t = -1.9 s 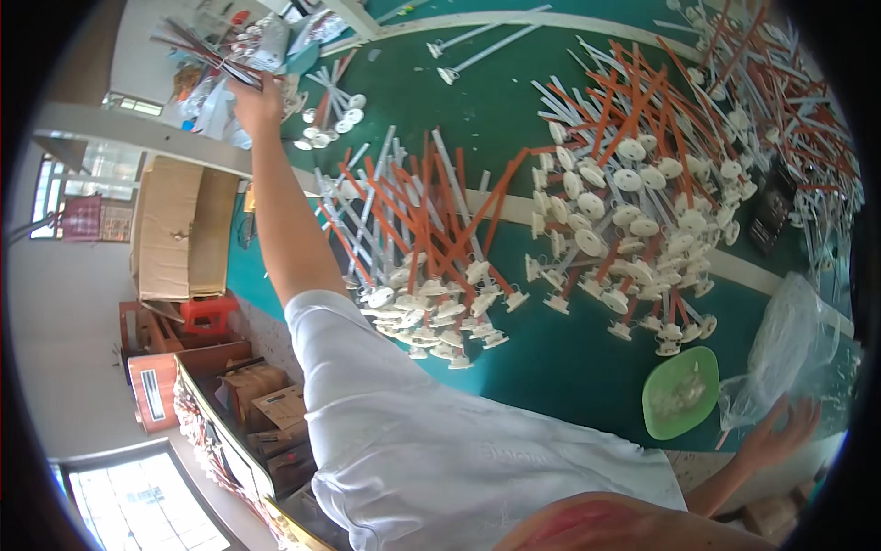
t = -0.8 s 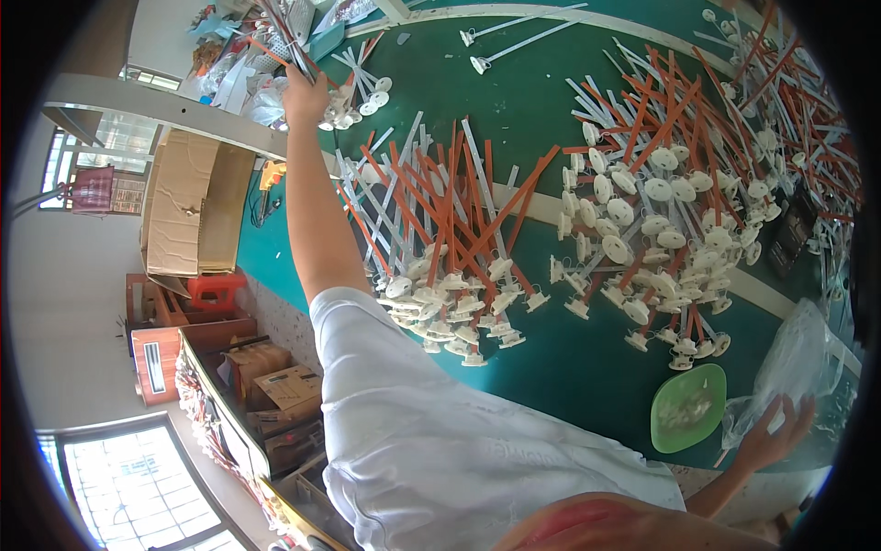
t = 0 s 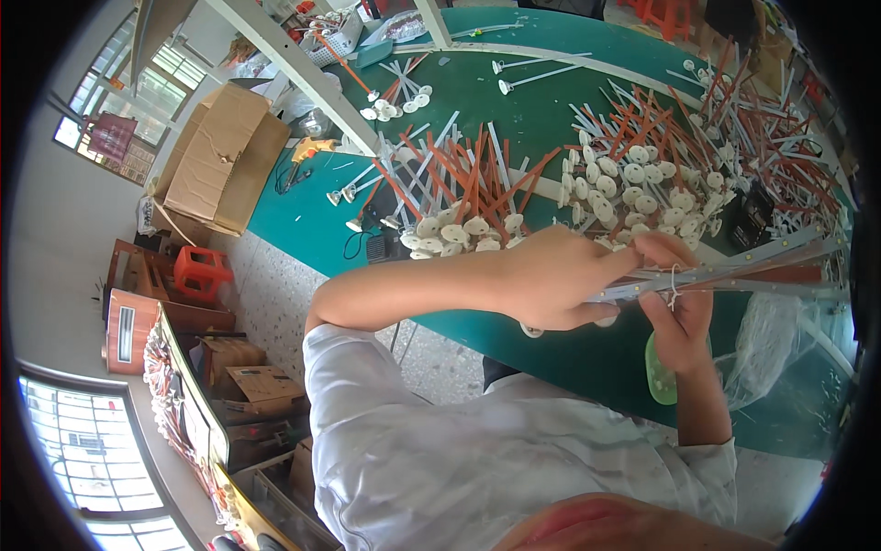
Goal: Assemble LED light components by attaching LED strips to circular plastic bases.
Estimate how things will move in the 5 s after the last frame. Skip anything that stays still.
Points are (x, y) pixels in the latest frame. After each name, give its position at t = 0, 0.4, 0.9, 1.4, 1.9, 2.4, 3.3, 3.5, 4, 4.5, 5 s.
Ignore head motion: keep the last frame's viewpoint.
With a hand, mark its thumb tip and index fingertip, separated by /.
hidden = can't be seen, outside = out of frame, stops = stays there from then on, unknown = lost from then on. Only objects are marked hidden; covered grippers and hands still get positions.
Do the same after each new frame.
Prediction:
tied bundle of LED strips with white bases: (668, 282) (755, 324) (769, 368) (780, 291) (798, 384) (806, 374) (793, 328) (795, 338) (792, 346) (786, 346) (574, 224)
single LED strip with white round base: (346, 66) (346, 66) (349, 69) (391, 11) hidden hidden hidden hidden hidden hidden (381, 255)
left hand: (612, 313)/(627, 271) (425, 66)/(414, 55) (385, 72)/(366, 72) (395, 10)/(402, 2) (804, 362)/(823, 351) (786, 393)/(834, 355) (766, 414)/(846, 344) (773, 417)/(847, 337) (801, 378)/(831, 329) (789, 348)/(816, 284) (399, 314)/(411, 287)
right hand: (649, 294)/(651, 247) (814, 307)/(802, 301) (824, 356)/(813, 351) (832, 296)/(827, 278) (824, 383)/(825, 357) (826, 384)/(836, 360) (826, 339)/(828, 312) (841, 368)/(841, 311) (833, 369)/(833, 360) (833, 366)/(830, 354) (573, 180)/(569, 183)

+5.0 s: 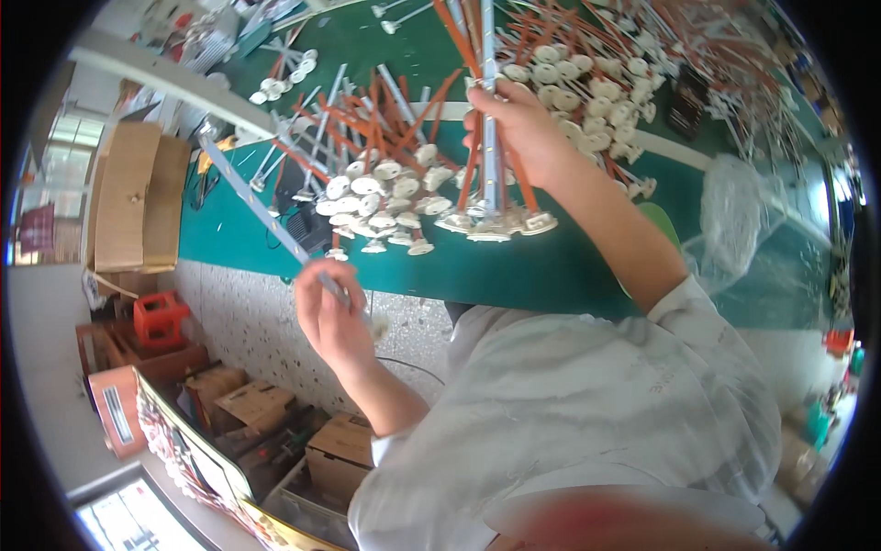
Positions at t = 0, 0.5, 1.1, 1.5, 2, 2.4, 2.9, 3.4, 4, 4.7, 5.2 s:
tied bundle of LED strips with white bases: (489, 138) (488, 168) (629, 200) (632, 193) (634, 194) (633, 193) (633, 191) (452, 149) (391, 52) (320, 39) (319, 23)
tied bundle of LED strips with white bases: (285, 63) (285, 63) (285, 63) (285, 63) (285, 63) (285, 63) (285, 63) (285, 63) (285, 63) (285, 63) (294, 79)
single LED strip with white round base: (286, 237) (234, 260) (258, 222) (267, 228) (275, 230) (277, 224) (267, 238) (256, 253) (251, 283) (228, 227) (233, 222)
left hand: (326, 292)/(332, 259) (280, 290)/(275, 267) (270, 243)/(269, 227) (280, 252)/(281, 231) (287, 255)/(287, 232) (289, 252)/(288, 230) unknown
right hand: (476, 92)/(473, 97) (465, 151)/(470, 157) (611, 166)/(605, 164) (614, 161)/(607, 162) (617, 161)/(608, 164) (615, 162)/(606, 162) (617, 158)/(607, 160) (427, 130)/(437, 134) (365, 23)/(376, 26) (297, 19)/(307, 3) (280, 84)/(289, 77)

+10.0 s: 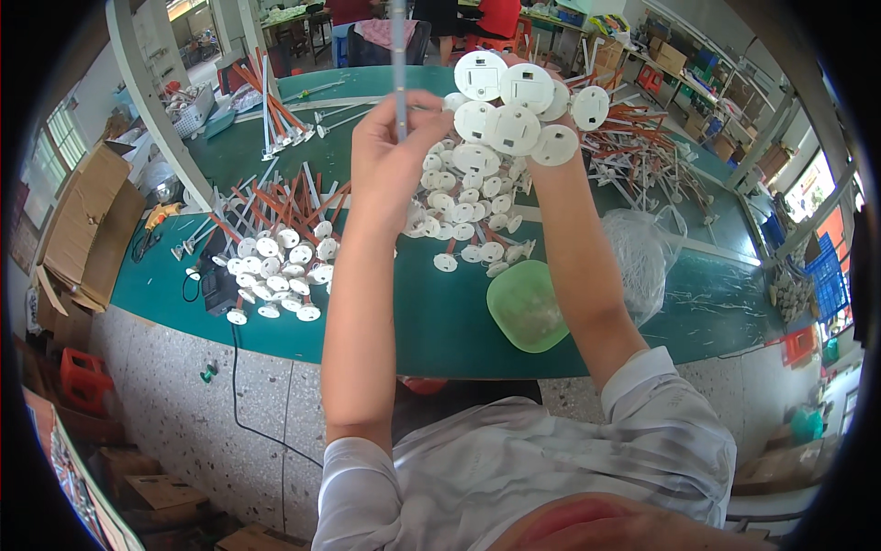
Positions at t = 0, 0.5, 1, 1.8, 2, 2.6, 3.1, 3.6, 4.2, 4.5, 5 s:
tied bundle of LED strips with white bases: (518, 107) (527, 115) (510, 105) (505, 115) (496, 123) (317, 107) (272, 130) (242, 156) hidden hidden hidden
single LED strip with white round base: (401, 96) (414, 101) (429, 111) (424, 111) (316, 175) (240, 352) (207, 381) (196, 409) (216, 301) (356, 248) (503, 208)
left hand: (448, 117)/(444, 100) (466, 118)/(458, 106) (488, 167)/(448, 99) (507, 144)/(422, 96) (364, 193)/(332, 167) (253, 363)/(299, 342) (195, 405)/(224, 368) (208, 409)/(230, 406) (200, 300)/(215, 298) (322, 224)/(354, 230) (500, 244)/(493, 207)
right hand: (550, 71)/(506, 54) (526, 80)/(494, 58) (525, 75)/(505, 77) (530, 71)/(520, 74) (501, 66)/(503, 65) (294, 73)/(290, 25) (258, 110)/(253, 92) (235, 156)/(228, 141) (347, 306)/(330, 300) (450, 334)/(442, 325) (529, 249)/(529, 235)

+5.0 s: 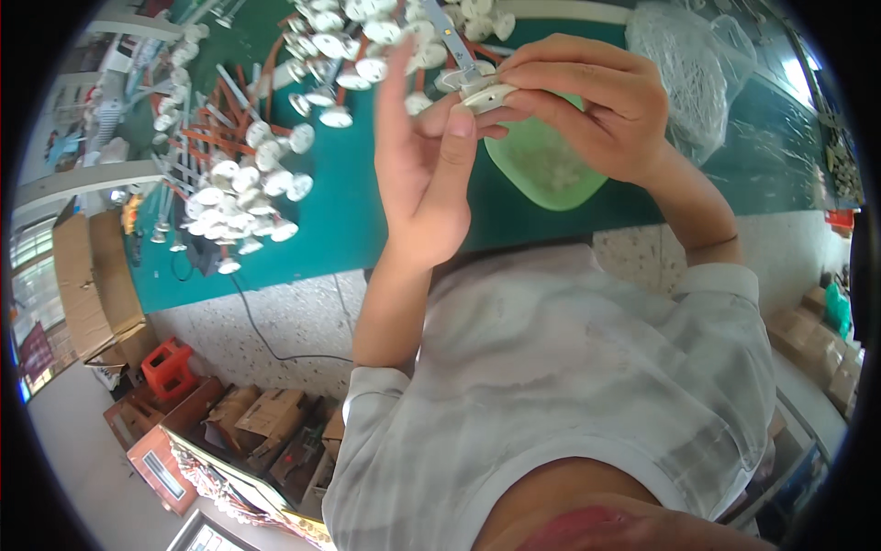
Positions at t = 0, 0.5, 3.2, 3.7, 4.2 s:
single LED strip with white round base: (454, 44) outside hidden hidden hidden
loose bunch of LED strips with white bases: hidden hidden (186, 139) (150, 143) outside
left hand: (464, 114)/(439, 45) outside (197, 135)/(196, 135) (156, 129)/(150, 118) unknown
right hand: (523, 100)/(518, 79) outside unknown

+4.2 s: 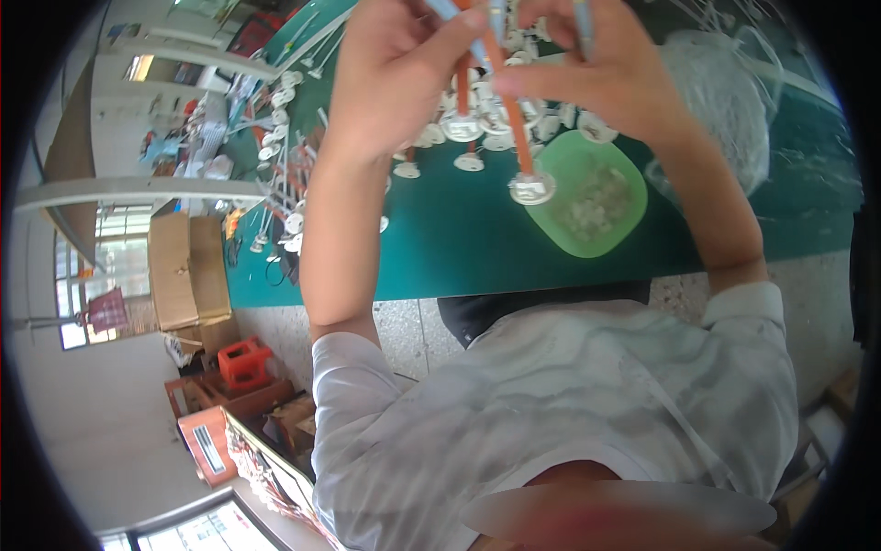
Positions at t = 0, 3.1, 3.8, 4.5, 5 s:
loose bunch of LED strips with white bases: (489, 62) (211, 197) (129, 156) (640, 29) (636, 43)
left hand: (479, 11)/outside (225, 191)/(222, 184) (153, 121)/(150, 109) (644, 31)/outside (680, 63)/(666, 3)

